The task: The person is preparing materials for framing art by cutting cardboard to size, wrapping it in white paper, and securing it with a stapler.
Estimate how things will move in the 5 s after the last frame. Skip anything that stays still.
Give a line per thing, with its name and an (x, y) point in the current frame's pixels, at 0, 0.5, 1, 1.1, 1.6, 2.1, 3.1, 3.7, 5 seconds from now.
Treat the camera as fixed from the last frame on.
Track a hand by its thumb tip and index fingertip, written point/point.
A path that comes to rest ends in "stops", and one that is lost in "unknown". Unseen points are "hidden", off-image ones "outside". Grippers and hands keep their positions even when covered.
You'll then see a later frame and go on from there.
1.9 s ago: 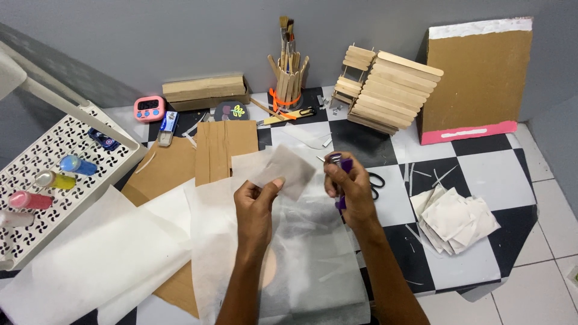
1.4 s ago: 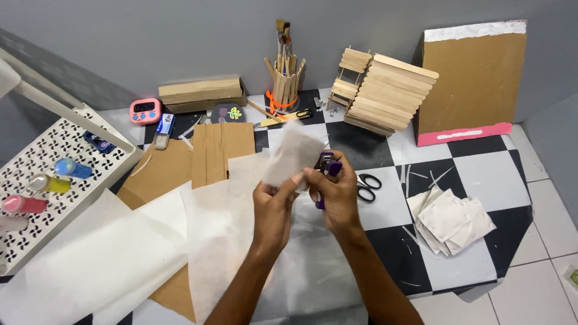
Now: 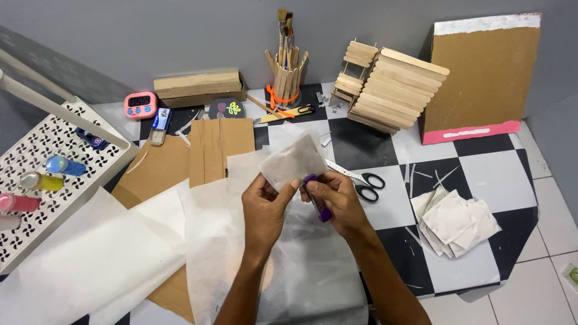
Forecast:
small cardboard piece faced with white paper: (294, 164) (294, 166) (268, 155) (268, 154) (266, 156) (267, 158) (261, 159) (266, 160) (293, 170)
purple stapler: (317, 199) (317, 199) (362, 180) (367, 179) (399, 196) stops
black-handled scissors: (355, 179) (355, 179) (355, 179) (355, 179) (343, 177) (327, 176) (302, 209) (313, 206) (329, 206)
left hand: (297, 183)/(289, 182) (278, 180)/(278, 185) (267, 179)/(262, 174) (266, 181)/(260, 175) (287, 177)/(271, 166) (289, 178)/(274, 166) (289, 175)/(267, 164) (298, 177)/(273, 170) (311, 195)/(291, 187)
right hand: (307, 182)/(305, 184) (305, 185)/(305, 187) (359, 182)/(374, 163) (357, 190)/(362, 165) (369, 195)/(363, 179) (348, 189)/(340, 172) (304, 233)/(302, 196) (304, 229)/(305, 196) (312, 217)/(314, 187)

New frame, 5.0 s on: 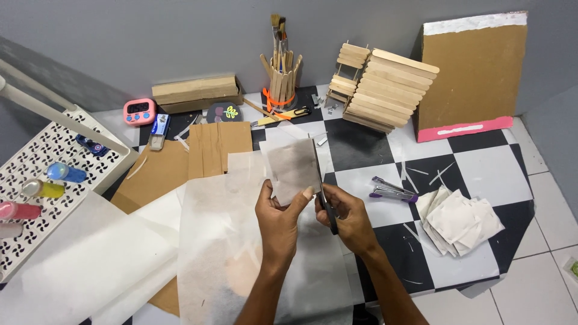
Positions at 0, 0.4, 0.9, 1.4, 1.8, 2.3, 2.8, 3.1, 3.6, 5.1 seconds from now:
small cardboard piece faced with white paper: (291, 169) (292, 171) (282, 173) (285, 172) (286, 172) (286, 166) (286, 167) (264, 163) (265, 164) (268, 167)
black-handled scissors: (322, 191) (321, 188) (330, 188) (314, 192) (313, 189) (324, 180) (341, 159) (315, 172) (306, 204) (306, 199)
left hand: (310, 192)/(290, 186) (313, 191)/(293, 183) (301, 191)/(285, 182) (301, 192)/(288, 180) (302, 190)/(291, 183) (294, 192)/(282, 176) (292, 191)/(288, 175) (278, 178)/(282, 181) (291, 175)/(281, 179) (293, 180)/(287, 185)
right hand: (311, 214)/(312, 186) (308, 213)/(313, 184) (323, 196)/(314, 172) (307, 211)/(304, 182) (304, 208)/(303, 180) (311, 196)/(310, 178) (314, 176)/(325, 161) (298, 191)/(302, 172) (296, 221)/(290, 194) (296, 218)/(295, 189)

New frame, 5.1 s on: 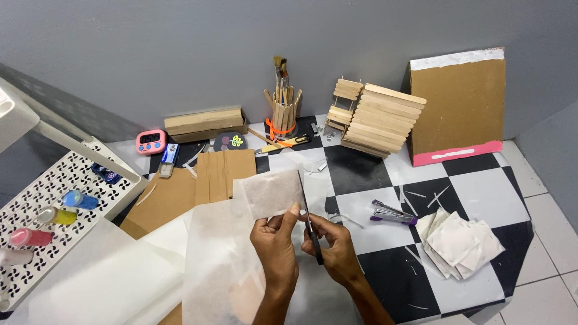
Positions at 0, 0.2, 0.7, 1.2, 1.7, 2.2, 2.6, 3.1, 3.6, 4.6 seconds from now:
small cardboard piece faced with white paper: (273, 193) (273, 193) (279, 193) (293, 193) (265, 188) (266, 189) (273, 191) (278, 192) (285, 193) (288, 196)
black-handled scissors: (310, 224) (309, 223) (318, 210) (332, 192) (306, 233) (304, 231) (306, 228) (309, 225) (312, 221) (336, 197)
left hand: (297, 205)/(291, 210) (297, 205)/(290, 207) (298, 211)/(290, 215) (304, 211)/(300, 205) (283, 205)/(267, 193) (285, 203)/(270, 193) (290, 206)/(275, 192) (296, 208)/(284, 197) (301, 208)/(292, 202) (292, 217)/(288, 203)
right hand: (300, 243)/(299, 214) (301, 242)/(299, 217) (306, 227)/(307, 211) (311, 209)/(319, 192) (300, 252)/(291, 229) (297, 250)/(292, 229) (299, 247)/(294, 227) (302, 244)/(296, 224) (305, 239)/(299, 219) (320, 214)/(322, 198)

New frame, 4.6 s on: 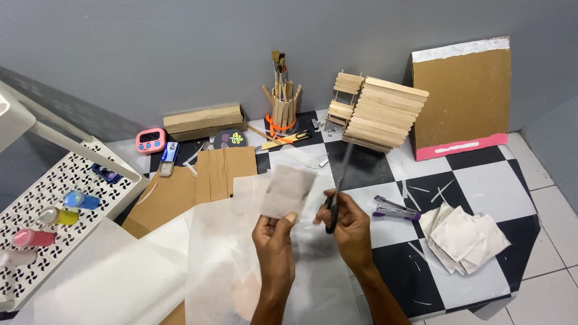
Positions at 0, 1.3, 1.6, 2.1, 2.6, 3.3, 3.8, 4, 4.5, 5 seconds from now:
small cardboard piece faced with white paper: (288, 192) (269, 196) (269, 196) (270, 196) (272, 198) (214, 192) (278, 195) (263, 191) (201, 189) (232, 182)
black-handled scissors: (337, 193) (319, 236) (321, 237) (318, 233) (318, 229) (354, 193) (343, 185) (359, 206) stops
large translucent white paper sheet: (268, 262) (268, 262) (268, 262) (268, 262) (268, 262) (268, 262) (268, 262) (268, 262) (283, 252) (285, 261)
left hand: (293, 214)/(289, 200) (294, 205)/(292, 204) (294, 206)/(294, 208) (296, 204)/(298, 205) (299, 207)/(301, 209) (230, 206)/(222, 199) (289, 215)/(270, 232) (268, 208)/(262, 221) (210, 203)/(208, 193) (242, 201)/(237, 192)
right hand: (321, 210)/(323, 194) (307, 249)/(301, 222) (308, 251)/(301, 225) (308, 248)/(302, 227) (306, 245)/(302, 225) (355, 205)/(359, 201) (346, 201)/(349, 197) (321, 188)/(324, 173) (325, 167)/(319, 156) (317, 159)/(310, 161)

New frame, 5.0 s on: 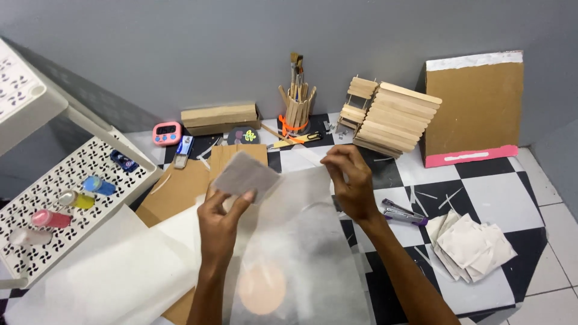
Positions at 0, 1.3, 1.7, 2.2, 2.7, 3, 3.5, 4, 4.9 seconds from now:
small cardboard piece faced with white paper: (245, 178) (324, 175) (322, 173) (309, 171) (315, 172) (316, 172) (318, 173) (316, 175) (314, 166)
large translucent white paper sheet: (296, 253) (298, 251) (295, 250) (296, 247) (297, 246) (299, 247) (301, 246) (301, 247) (306, 241)
left hand: (254, 197)/(249, 188) (282, 179)/(289, 168) (290, 182)/(300, 170) (298, 181)/(298, 166) (294, 182)/(296, 169) (297, 177)/(300, 160) (300, 173)/(299, 164) (301, 177)/(301, 164) (294, 163)/(302, 155)
right hand: (327, 160)/(320, 162) (328, 182)/(331, 191) (312, 174)/(320, 187) (306, 179)/(306, 168) (322, 172)/(331, 142) (323, 170)/(327, 147) (322, 173)/(325, 155) (321, 174)/(323, 159) (337, 180)/(332, 170)

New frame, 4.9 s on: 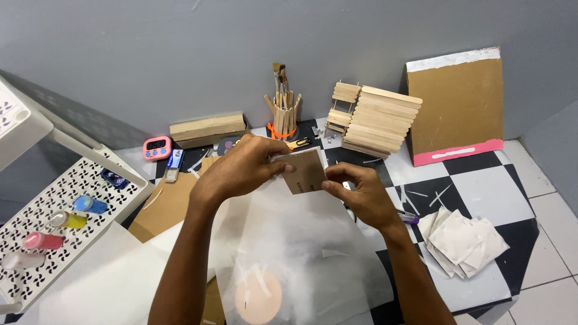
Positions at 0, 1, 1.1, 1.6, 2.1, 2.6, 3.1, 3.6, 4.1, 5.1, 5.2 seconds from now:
small cardboard piece faced with white paper: (303, 172) (297, 167) (297, 168) (293, 167) (289, 168) (284, 164) (289, 171) (290, 173) (295, 173) (299, 176) (298, 176)
black-handled scissors: (350, 200) (350, 200) (350, 200) (339, 195) (340, 194) (349, 195) (353, 167) (348, 153) (344, 159) (344, 171) (344, 170)
large translucent white paper sheet: (294, 246) (291, 245) (291, 245) (287, 243) (287, 244) (284, 241) (287, 246) (290, 249) (298, 251) (302, 253) (302, 253)
left hand: (282, 169)/(290, 161) (277, 165)/(292, 153) (277, 164)/(290, 153) (273, 163)/(286, 154) (267, 164)/(280, 155) (263, 162)/(274, 157) (265, 167)/(278, 160) (267, 170)/(282, 159) (277, 171)/(288, 162) (280, 174)/(292, 171) (281, 176)/(294, 177)
right hand: (326, 185)/(321, 174) (361, 210)/(370, 203) (360, 207)/(372, 201) (343, 213)/(353, 202) (348, 212)/(352, 207) (358, 215)/(361, 206) (332, 202)/(343, 163) (314, 188)/(324, 168) (316, 188)/(325, 171) stops

